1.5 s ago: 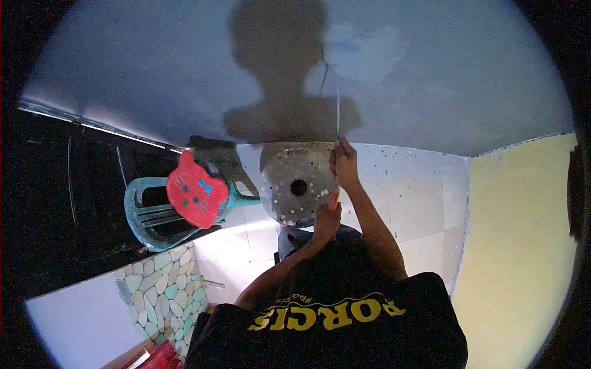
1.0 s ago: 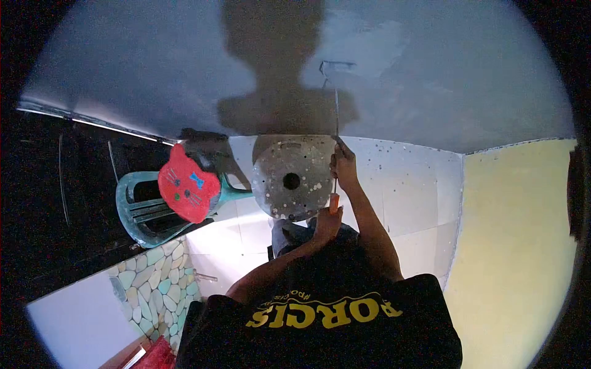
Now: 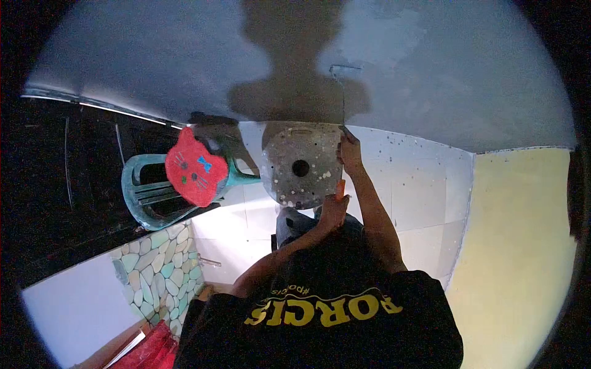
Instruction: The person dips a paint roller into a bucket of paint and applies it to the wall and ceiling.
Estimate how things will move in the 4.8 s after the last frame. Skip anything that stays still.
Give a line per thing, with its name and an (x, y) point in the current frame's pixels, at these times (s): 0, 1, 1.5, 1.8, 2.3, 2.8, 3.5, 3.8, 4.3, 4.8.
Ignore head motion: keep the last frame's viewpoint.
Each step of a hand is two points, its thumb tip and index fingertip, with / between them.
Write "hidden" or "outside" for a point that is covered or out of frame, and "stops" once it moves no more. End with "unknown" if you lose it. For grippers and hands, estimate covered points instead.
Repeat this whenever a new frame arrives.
long paint roller with orange handle: (344, 127) (332, 113) (328, 103) (322, 119) (315, 119) (310, 121) (313, 114) stops
left hand: (348, 199)/(343, 210) (336, 196)/(328, 200) (326, 191)/(319, 198) (321, 197)/(316, 206) (312, 197)/(308, 202) (313, 198)/(309, 207) (317, 196)/(311, 203) (318, 188)/(315, 197) (313, 193)/(310, 203) (313, 193)/(308, 205)
right hand: (340, 135)/(335, 129) (326, 128)/(326, 118) (320, 121)/(317, 118) (317, 127)/(313, 123) (312, 126)/(308, 128) (306, 127)/(304, 120) (309, 126)/(305, 118) (307, 116)/(304, 108) (306, 123)/(306, 115) (310, 122)/(308, 114)

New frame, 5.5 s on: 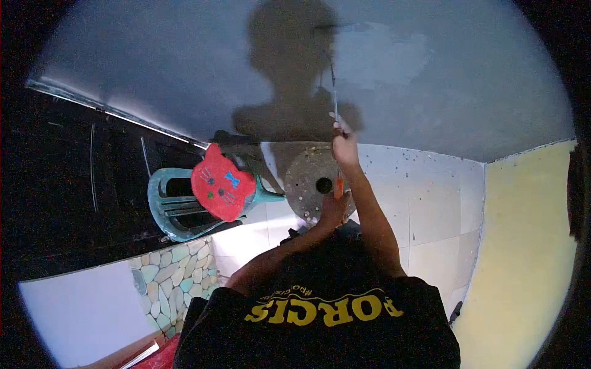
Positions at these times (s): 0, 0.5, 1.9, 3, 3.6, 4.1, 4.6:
long paint roller with orange handle: (335, 109) (335, 112) (323, 130) stops
left hand: (348, 196)/(345, 205) (339, 194)/(334, 200) (324, 203)/(321, 214) (327, 199)/(319, 215) (324, 200)/(319, 211) stops
right hand: (334, 135)/(332, 120) (332, 133)/(329, 123) (319, 140)/(319, 133) stops

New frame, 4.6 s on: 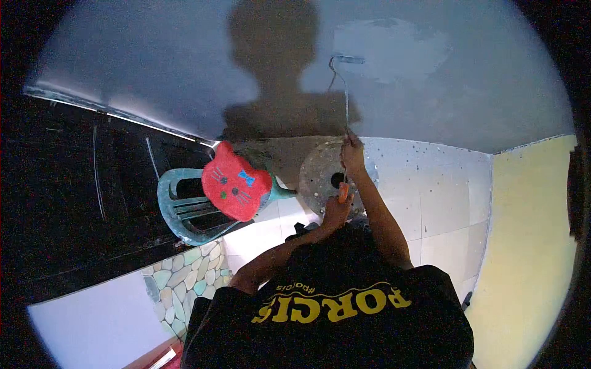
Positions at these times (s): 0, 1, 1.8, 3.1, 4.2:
long paint roller with orange handle: (347, 126) (348, 109) (345, 108) (345, 119) (344, 136)
left hand: (351, 197)/(344, 206) (350, 186)/(344, 196) (345, 188)/(340, 197) (347, 198)/(342, 202) (345, 213)/(337, 216)
right hand: (343, 139)/(343, 131) (350, 97)/(344, 103) (338, 64)/(341, 60) (341, 72)/(340, 77) (335, 100)/(336, 99)

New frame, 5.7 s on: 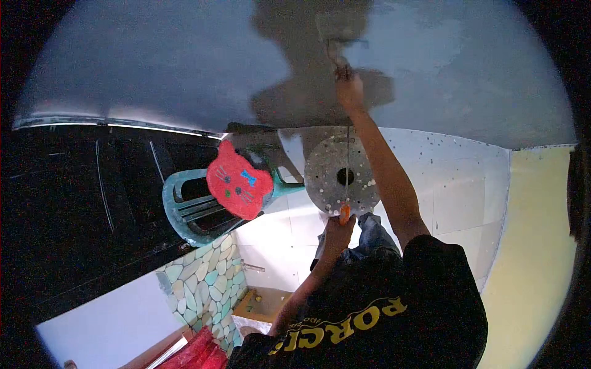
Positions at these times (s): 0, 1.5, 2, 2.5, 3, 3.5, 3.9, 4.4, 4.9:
long paint roller with orange handle: (348, 129) (366, 139) (384, 119) (376, 135) (391, 119) (388, 130) (403, 124) (399, 138) (416, 152)
left hand: (353, 217)/(347, 229) (373, 221)/(369, 233) (392, 222)/(380, 235) (381, 217)/(377, 226) (389, 213)/(381, 221) (381, 222)/(387, 211) (406, 216)/(394, 223) (404, 216)/(398, 228) (388, 227)/(387, 216)
right hand: (336, 72)/(335, 73) (348, 87)/(353, 86) (370, 49)/(366, 50) (362, 93)/(364, 85) (383, 60)/(380, 55) (380, 81)/(374, 84) (392, 67)/(390, 69) (400, 145)/(391, 140) (390, 203)/(391, 192)

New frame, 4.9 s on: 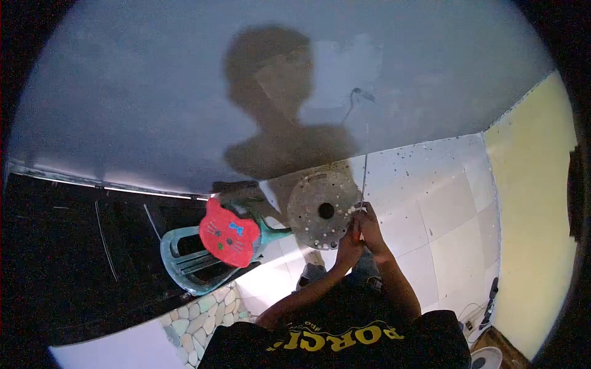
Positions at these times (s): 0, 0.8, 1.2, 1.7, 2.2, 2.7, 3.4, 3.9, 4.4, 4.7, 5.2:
long paint roller with orange handle: (366, 162) (241, 182) (317, 150) (310, 159) (262, 172) (246, 182) (244, 186) (252, 184) (268, 177) (274, 178) (259, 188)
left hand: (361, 237)/(357, 227) (241, 249)/(228, 227) (243, 249)/(245, 236) (236, 240)/(237, 232) (234, 245)/(235, 238) (215, 252)/(218, 246) (197, 267)/(199, 262) (201, 258)/(204, 257) (198, 259)/(201, 259) (200, 257)/(203, 257) (208, 253)/(210, 254)
right hand: (355, 215)/(353, 205) (243, 206)/(240, 206) (305, 165)/(295, 174) (296, 181)/(291, 184) (252, 199)/(253, 192) (237, 203)/(239, 198) (238, 206)/(239, 200) (243, 204)/(243, 199) (256, 193)/(257, 188) (262, 197)/(262, 192) (251, 208)/(248, 207)

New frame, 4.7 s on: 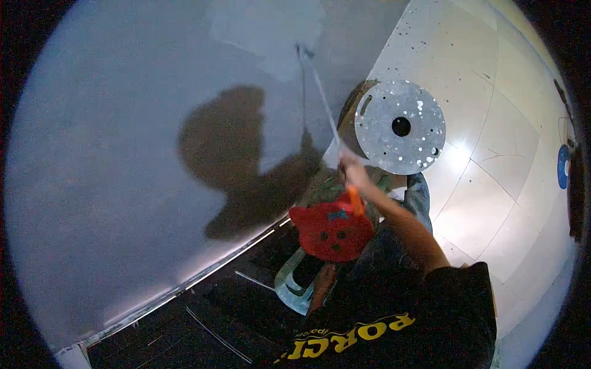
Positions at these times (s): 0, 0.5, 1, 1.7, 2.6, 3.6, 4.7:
long paint roller with orange handle: (332, 125) (327, 148) (330, 130) (358, 88) (381, 48) (387, 44) (373, 64)
left hand: (327, 272)/(329, 270) (331, 262)/(334, 261) (339, 255)/(338, 252) (350, 238)/(348, 233) (359, 226)/(361, 225) stops
right hand: (339, 153)/(334, 150) (339, 174)/(335, 177) (339, 160)/(334, 158) (374, 115)/(370, 120) (389, 73)/(387, 87) (397, 69)/(395, 82) (388, 94)/(382, 103)

